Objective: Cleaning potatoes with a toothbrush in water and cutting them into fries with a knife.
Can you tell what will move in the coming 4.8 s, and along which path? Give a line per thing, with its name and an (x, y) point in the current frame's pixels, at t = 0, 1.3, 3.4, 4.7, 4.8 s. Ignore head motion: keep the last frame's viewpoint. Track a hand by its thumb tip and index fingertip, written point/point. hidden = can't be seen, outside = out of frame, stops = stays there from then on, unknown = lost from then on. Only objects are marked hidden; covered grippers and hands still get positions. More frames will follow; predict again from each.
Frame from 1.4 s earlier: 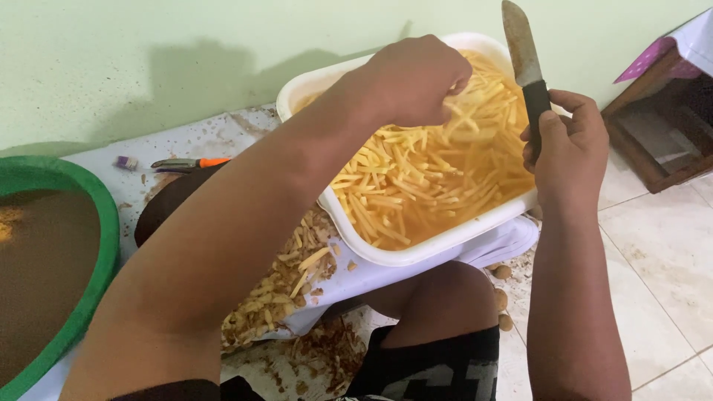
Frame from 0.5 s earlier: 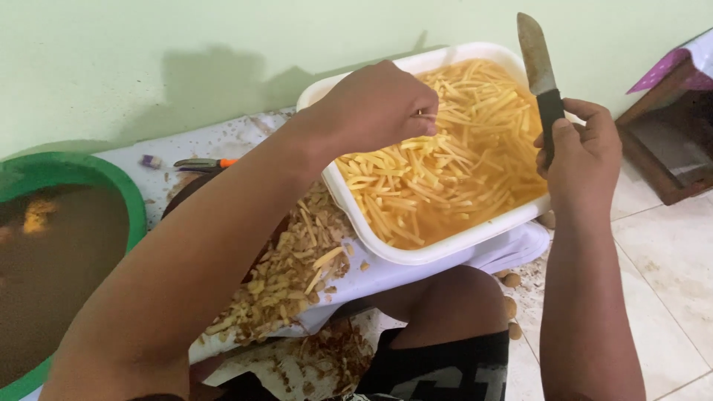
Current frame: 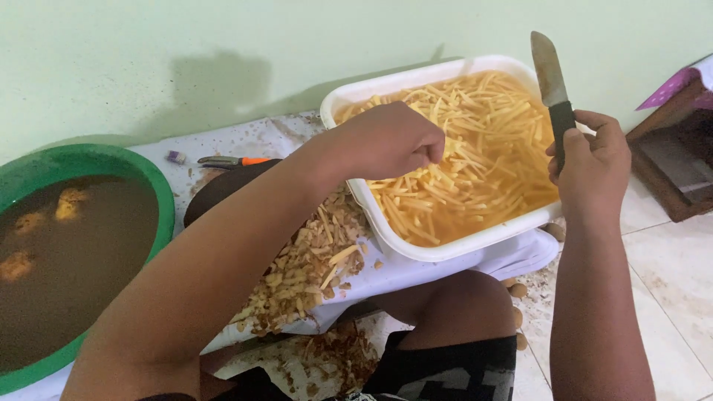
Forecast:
black-handled kitchen knife: (558, 101) (561, 101) (514, 114) hidden hidden
whole yellow-brown potato: hidden hidden (27, 277) (3, 284) (7, 293)
handful of raw potato fries: (448, 165) (470, 166) (467, 154) hidden hidden
left hand: (420, 160)/(428, 164) (478, 139)/(481, 128) (30, 305)/(31, 261) (12, 301)/(20, 268) (15, 315)/(16, 267)
right hand: (576, 138)/(576, 114) (579, 137)/(579, 115) (531, 161)/(531, 135) (219, 165)/(226, 159) (208, 159)/(214, 158)

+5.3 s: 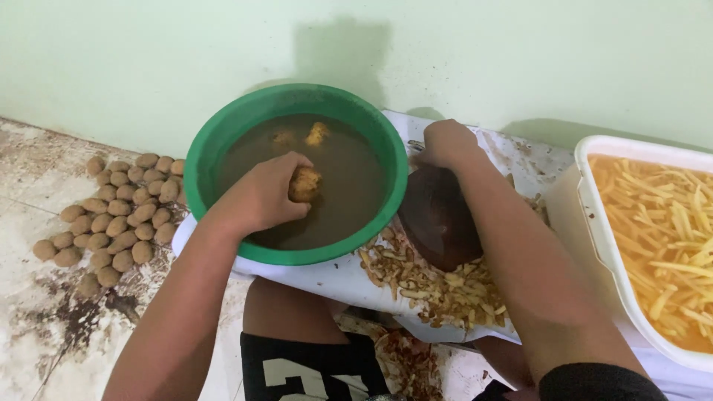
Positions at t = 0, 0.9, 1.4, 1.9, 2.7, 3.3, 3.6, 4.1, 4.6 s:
toothbrush with purple and white bristles: hidden (381, 203) (367, 214) (364, 212) (374, 195) (378, 208) (366, 217) (366, 215) (389, 202)
whole yellow-brown potato: (302, 184) (331, 201) (327, 211) (327, 207) (327, 208) (329, 203) (327, 208) (325, 207) (322, 216)
left hand: (305, 208)/(307, 168) (335, 221)/(318, 196) (334, 226)/(318, 196) (333, 224)/(319, 191) (329, 232)/(314, 202) (334, 226)/(313, 199) (335, 226)/(314, 199) (333, 227)/(314, 198) (323, 234)/(318, 202)
right hand: (421, 155)/(436, 153) (405, 218)/(392, 202) (397, 229)/(378, 207) (393, 224)/(375, 201) (395, 223)/(387, 199) (397, 232)/(382, 215) (397, 238)/(376, 226) (392, 237)/(374, 218) (413, 224)/(404, 211)

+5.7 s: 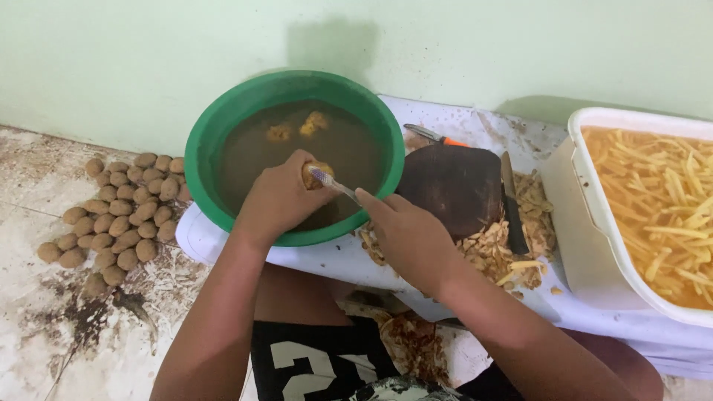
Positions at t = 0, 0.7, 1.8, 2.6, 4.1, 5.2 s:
toothbrush with purple and white bristles: (350, 194) (360, 183) (362, 176) (351, 191) (361, 174) (361, 186)
left hand: (339, 190)/(315, 172) (340, 189)/(315, 174) (320, 202)/(303, 166) (331, 188)/(310, 167) (336, 197)/(305, 172) (330, 207)/(308, 182)
right hand: (384, 216)/(360, 187) (382, 214)/(365, 187) (389, 184)/(381, 179) (385, 203)/(363, 179) (391, 211)/(366, 180) (388, 213)/(371, 187)

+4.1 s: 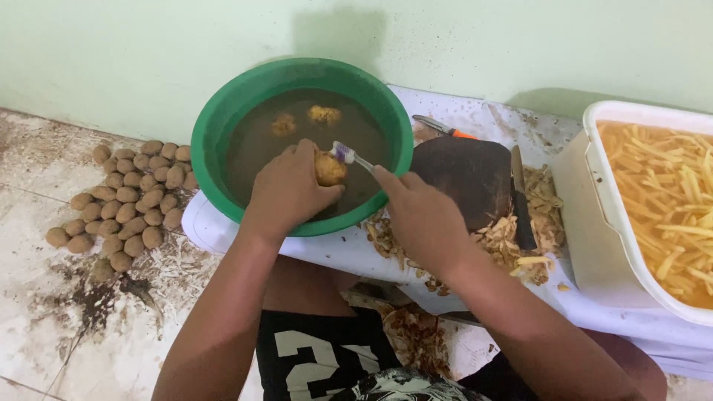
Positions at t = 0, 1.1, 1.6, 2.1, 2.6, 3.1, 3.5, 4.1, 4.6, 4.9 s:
toothbrush with purple and white bristles: (371, 168) (370, 180) (372, 162) (370, 180) (371, 183) (384, 172) (388, 171) (381, 159) (356, 143) (380, 168)
whole yellow-brown potato: (328, 169) (328, 181) (326, 182) (323, 171) (323, 173) (326, 165) (327, 172) (314, 178) (314, 161) (311, 161)
left hand: (345, 191)/(314, 165) (339, 201)/(316, 175) (328, 203)/(313, 174) (347, 185)/(316, 163) (350, 188)/(318, 166) (340, 171)/(339, 146) (336, 178)/(339, 160) (319, 187)/(308, 170) (324, 165)/(317, 147) (329, 172)/(325, 148)
right hand: (400, 206)/(376, 174) (397, 207)/(380, 181) (399, 188)/(388, 167) (387, 200)/(378, 176) (388, 204)/(379, 182) (404, 189)/(399, 170) (408, 187)/(402, 169) (402, 174)/(400, 166) (383, 157)/(369, 141) (408, 182)/(389, 158)

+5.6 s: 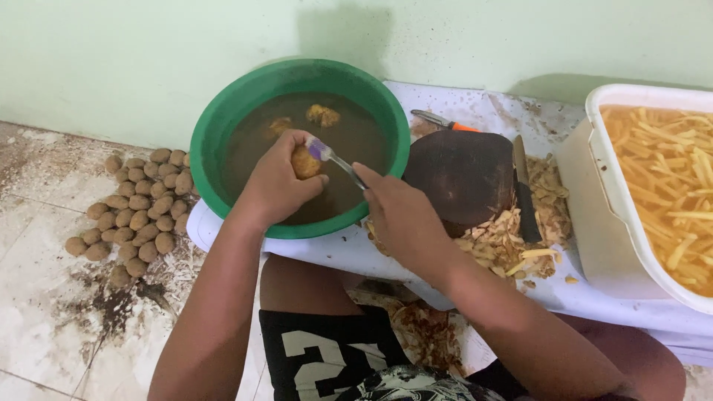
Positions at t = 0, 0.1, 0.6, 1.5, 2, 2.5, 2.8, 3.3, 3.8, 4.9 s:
toothbrush with purple and white bristles: (349, 170) (335, 184) (343, 186) (384, 151) (370, 167) (357, 178) (349, 173) (391, 167) (364, 156) (360, 180)
whole yellow-brown potato: (305, 163) (309, 162) (305, 163) (321, 181) (322, 173) (316, 169) (323, 175) (328, 181) (322, 184) (326, 174)
left hand: (323, 183)/(316, 147) (320, 183)/(314, 148) (323, 181)/(313, 148) (321, 198)/(317, 171) (331, 192)/(320, 160) (340, 189)/(317, 165) (342, 193)/(319, 165) (336, 198)/(331, 163) (321, 200)/(321, 163) (338, 203)/(327, 157)
right hand: (371, 195)/(354, 165) (364, 198)/(346, 170) (372, 206)/(354, 169) (405, 167)/(403, 159) (401, 184)/(386, 174) (392, 209)/(364, 179) (383, 206)/(352, 173) (413, 189)/(406, 169) (397, 165)/(380, 155) (391, 202)/(372, 177)

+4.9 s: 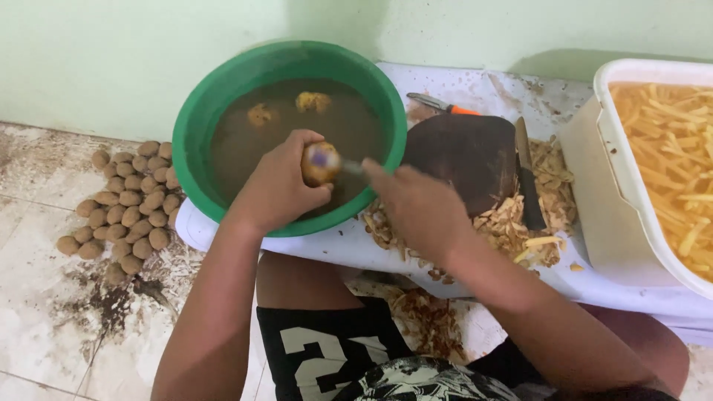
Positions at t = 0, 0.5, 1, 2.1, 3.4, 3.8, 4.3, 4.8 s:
toothbrush with purple and white bristles: (355, 168) (352, 173) (345, 170) (344, 182) (359, 137) (387, 140) (359, 150) (326, 175)
whole yellow-brown potato: (319, 163) (315, 159) (307, 155) (308, 157) (308, 162) (303, 164) (304, 153) (303, 149)
left hand: (332, 193)/(319, 145) (324, 178)/(322, 135) (326, 179)/(311, 132) (318, 180)/(320, 138) (315, 166)/(318, 143) (293, 139)/(315, 139) (323, 175)/(313, 129) (320, 176)/(306, 130)
right hand: (388, 190)/(367, 164) (389, 193)/(370, 167) (378, 197)/(358, 169) (376, 200)/(356, 171) (393, 149)/(382, 140) (414, 159)/(406, 146) (384, 175)/(370, 150) (368, 194)/(350, 168)

